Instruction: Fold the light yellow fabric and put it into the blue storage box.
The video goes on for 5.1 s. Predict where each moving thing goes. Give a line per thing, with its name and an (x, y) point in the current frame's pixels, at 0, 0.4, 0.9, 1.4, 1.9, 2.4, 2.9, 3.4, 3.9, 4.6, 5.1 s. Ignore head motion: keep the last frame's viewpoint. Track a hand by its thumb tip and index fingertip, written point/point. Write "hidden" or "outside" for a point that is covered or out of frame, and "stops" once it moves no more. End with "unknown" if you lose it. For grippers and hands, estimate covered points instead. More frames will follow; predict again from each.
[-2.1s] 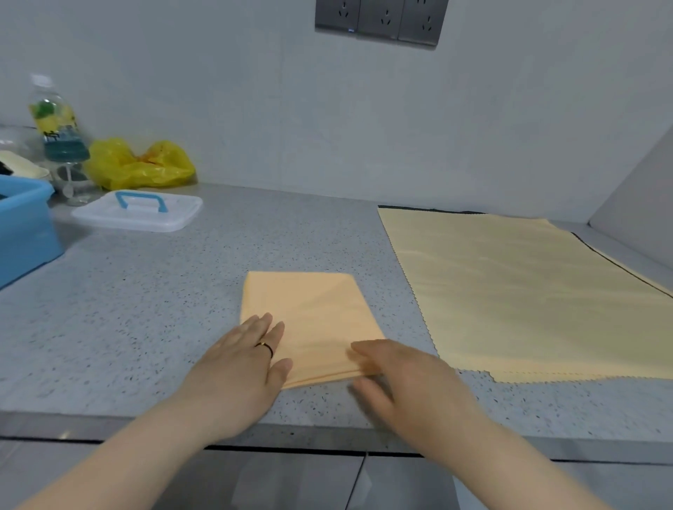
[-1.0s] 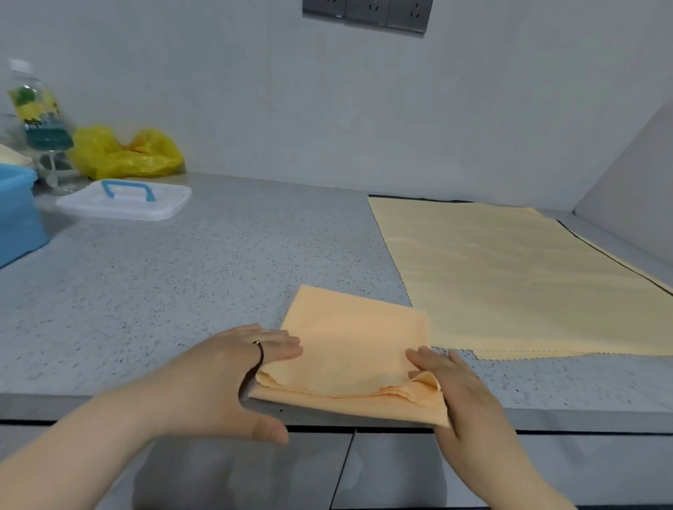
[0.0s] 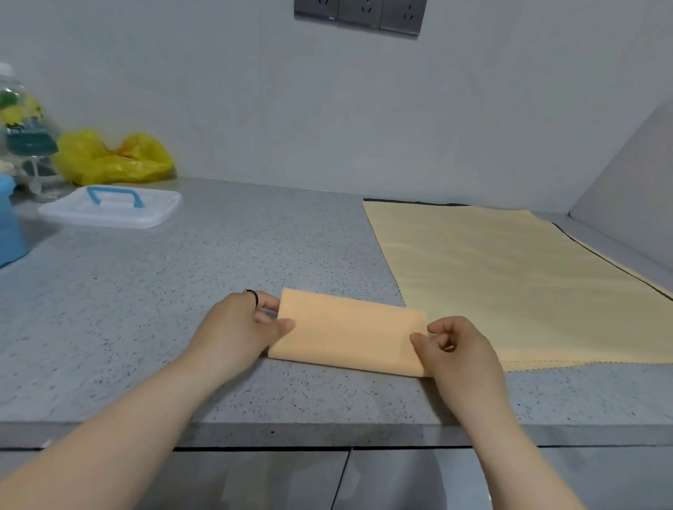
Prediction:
light yellow fabric (small folded): (350, 332) (356, 329) (358, 335) (350, 330) (362, 336) (348, 360) (293, 323) (31, 241) outside outside outside
left hand: (292, 314)/(287, 304) (313, 291)/(306, 254) (319, 287)/(324, 280) (312, 284)/(333, 264) (338, 317)/(343, 280) (328, 355)/(327, 332) (278, 317)/(252, 305) (0, 214)/outside outside outside outside
right hand: (412, 330)/(425, 331) (411, 332)/(417, 312) (414, 324)/(407, 286) (334, 319)/(332, 289) (379, 332)/(392, 298) (384, 344)/(375, 295) (347, 276)/(338, 285) (133, 177)/(125, 190) outside outside outside

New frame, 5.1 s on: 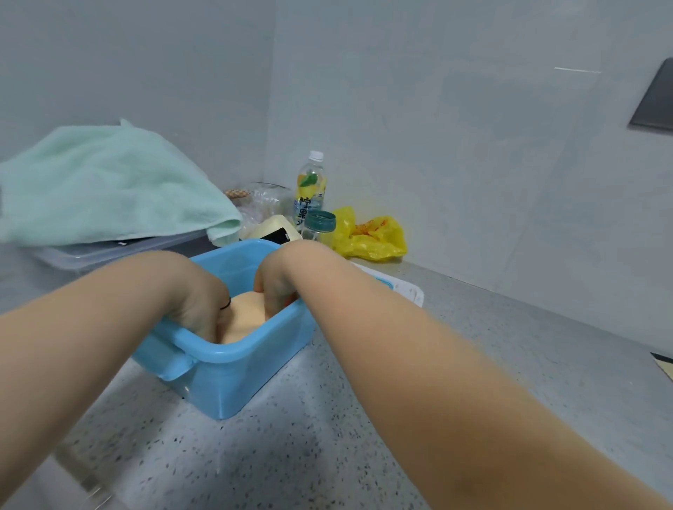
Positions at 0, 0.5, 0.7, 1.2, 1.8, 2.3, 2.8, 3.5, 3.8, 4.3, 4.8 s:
light yellow fabric (small folded): (242, 315) (247, 301) (261, 290) (315, 284) stops
light yellow fabric (large sheet): (666, 367) (666, 367) (666, 367) (666, 367) (666, 367) outside outside outside outside outside (612, 491)
left hand: (214, 349)/(216, 342) (221, 338)/(218, 332) (242, 318)/(239, 317) outside outside outside outside outside outside (496, 506)/outside (461, 406)/(445, 425)
right hand: (266, 317)/(263, 295) (268, 281)/(261, 263) (308, 266)/(290, 240) outside/(669, 485) outside outside outside outside outside outside outside

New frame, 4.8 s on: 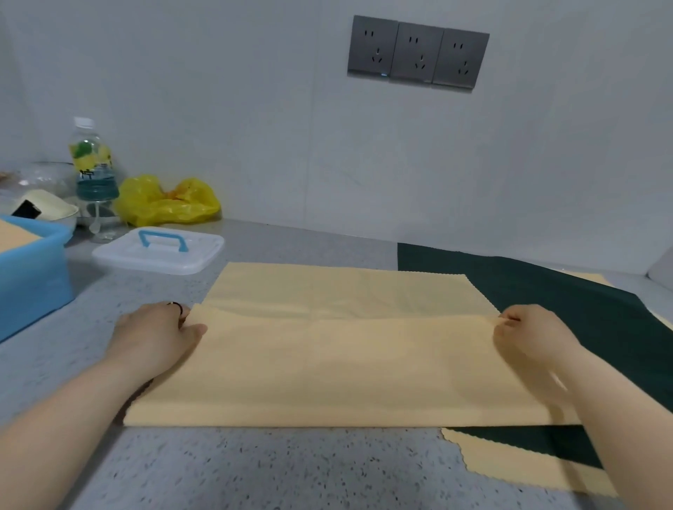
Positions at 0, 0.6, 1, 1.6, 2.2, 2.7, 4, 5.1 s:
light yellow fabric (large sheet): (347, 342) (351, 347) (351, 351) (336, 354) (319, 346) (324, 345) (343, 361) (331, 344)
dark green fabric: (557, 310) (557, 310) (599, 340) (560, 315) stops
light yellow fabric (large sheet): (526, 465) (526, 465) (589, 463) outside stops
left hand: (202, 312)/(181, 328) (403, 395)/(416, 352) (382, 408)/(396, 378) (379, 413)/(385, 375) (380, 426)/(386, 430) (375, 417)/(375, 369) (235, 377)/(215, 332) (356, 365)/(353, 327)
right hand: (510, 328)/(497, 334) (592, 478)/(571, 447) (651, 454)/(630, 447) (464, 347)/(450, 344) (391, 324)/(390, 335) (394, 323)/(386, 335) (476, 402)/(492, 365) (417, 291)/(411, 277)

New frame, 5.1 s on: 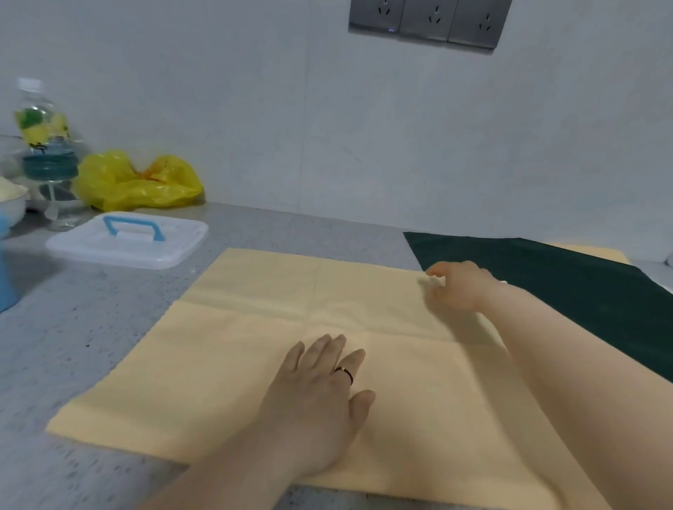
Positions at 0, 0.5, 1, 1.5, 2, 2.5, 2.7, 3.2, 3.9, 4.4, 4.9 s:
light yellow fabric (large sheet): (336, 352) (334, 347) (361, 374) (365, 378) (372, 403) (373, 416) (371, 419) (343, 401) (338, 397) (362, 401) (341, 401)
left hand: (369, 379)/(363, 331) (367, 379)/(362, 332) (284, 293)/(268, 212) (201, 245)/(216, 242) (125, 430)/(153, 413) (105, 438)/(121, 429) (93, 452)/(135, 420) (335, 349)/(334, 310) (330, 361)/(331, 321) (259, 340)/(255, 304) (244, 345)/(239, 308)
right hand: (432, 285)/(424, 268) (429, 273)/(421, 278) (442, 297)/(446, 294) (543, 320)/(544, 325) (619, 475)/(603, 455) outside outside outside (341, 350)/(361, 319) (512, 382)/(536, 360) (359, 374)/(372, 311)

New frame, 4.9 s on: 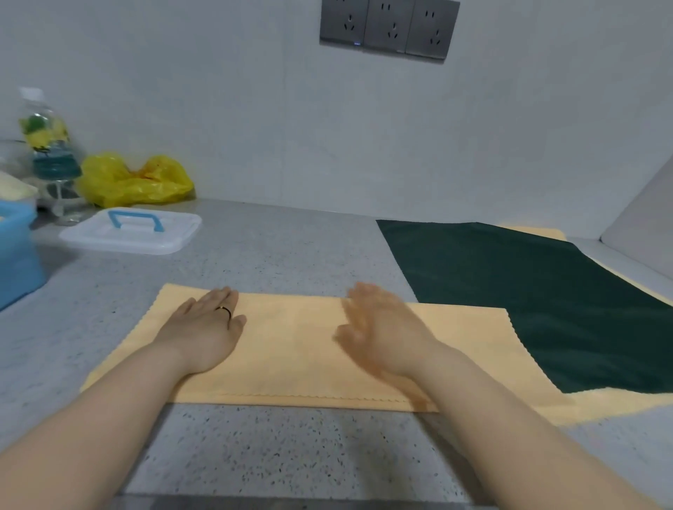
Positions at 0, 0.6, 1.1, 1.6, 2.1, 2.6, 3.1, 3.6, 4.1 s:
light yellow fabric (large sheet): (321, 350) (334, 359) (331, 360) (357, 356) (404, 362) stops
left hand: (242, 307)/(235, 281) (197, 296)/(187, 278) (166, 318)/(155, 327) (238, 230)/(223, 243) (375, 301)/(367, 310) (361, 344)/(357, 295) (370, 368)/(348, 304) (341, 335)/(334, 299) (325, 317)/(310, 288)
right hand: (332, 321)/(343, 277) (251, 370)/(280, 298) (251, 374)/(280, 298) (283, 345)/(297, 285) (394, 331)/(397, 302) (403, 325)/(399, 302) (402, 328)/(399, 303) (354, 320)/(351, 294) (347, 324)/(354, 294)

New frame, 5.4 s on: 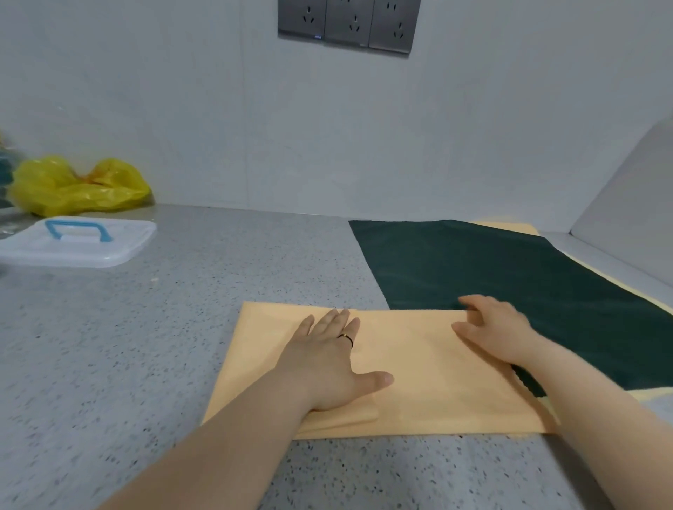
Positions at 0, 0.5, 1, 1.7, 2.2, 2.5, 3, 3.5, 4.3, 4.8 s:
light yellow fabric (large sheet): (379, 370) (385, 369) (373, 371) (379, 370) (378, 370) (374, 372) (380, 372) (376, 371) (390, 361) (323, 366)
left hand: (387, 371)/(357, 310) (369, 349)/(363, 309) (346, 339)/(346, 308) (345, 347)/(343, 312) (323, 334)/(311, 299) (292, 338)/(269, 303) (346, 408)/(326, 336) (375, 355)/(355, 309) (381, 363)/(364, 316) (287, 366)/(272, 316)
right hand: (451, 321)/(452, 300) (455, 281)/(463, 295) (459, 301)/(455, 303) (361, 359)/(388, 363) (349, 334)/(341, 308) (349, 334)/(342, 307) (348, 333)/(341, 306) (388, 319)/(374, 293) (450, 265)/(456, 277) (313, 255)/(318, 263)

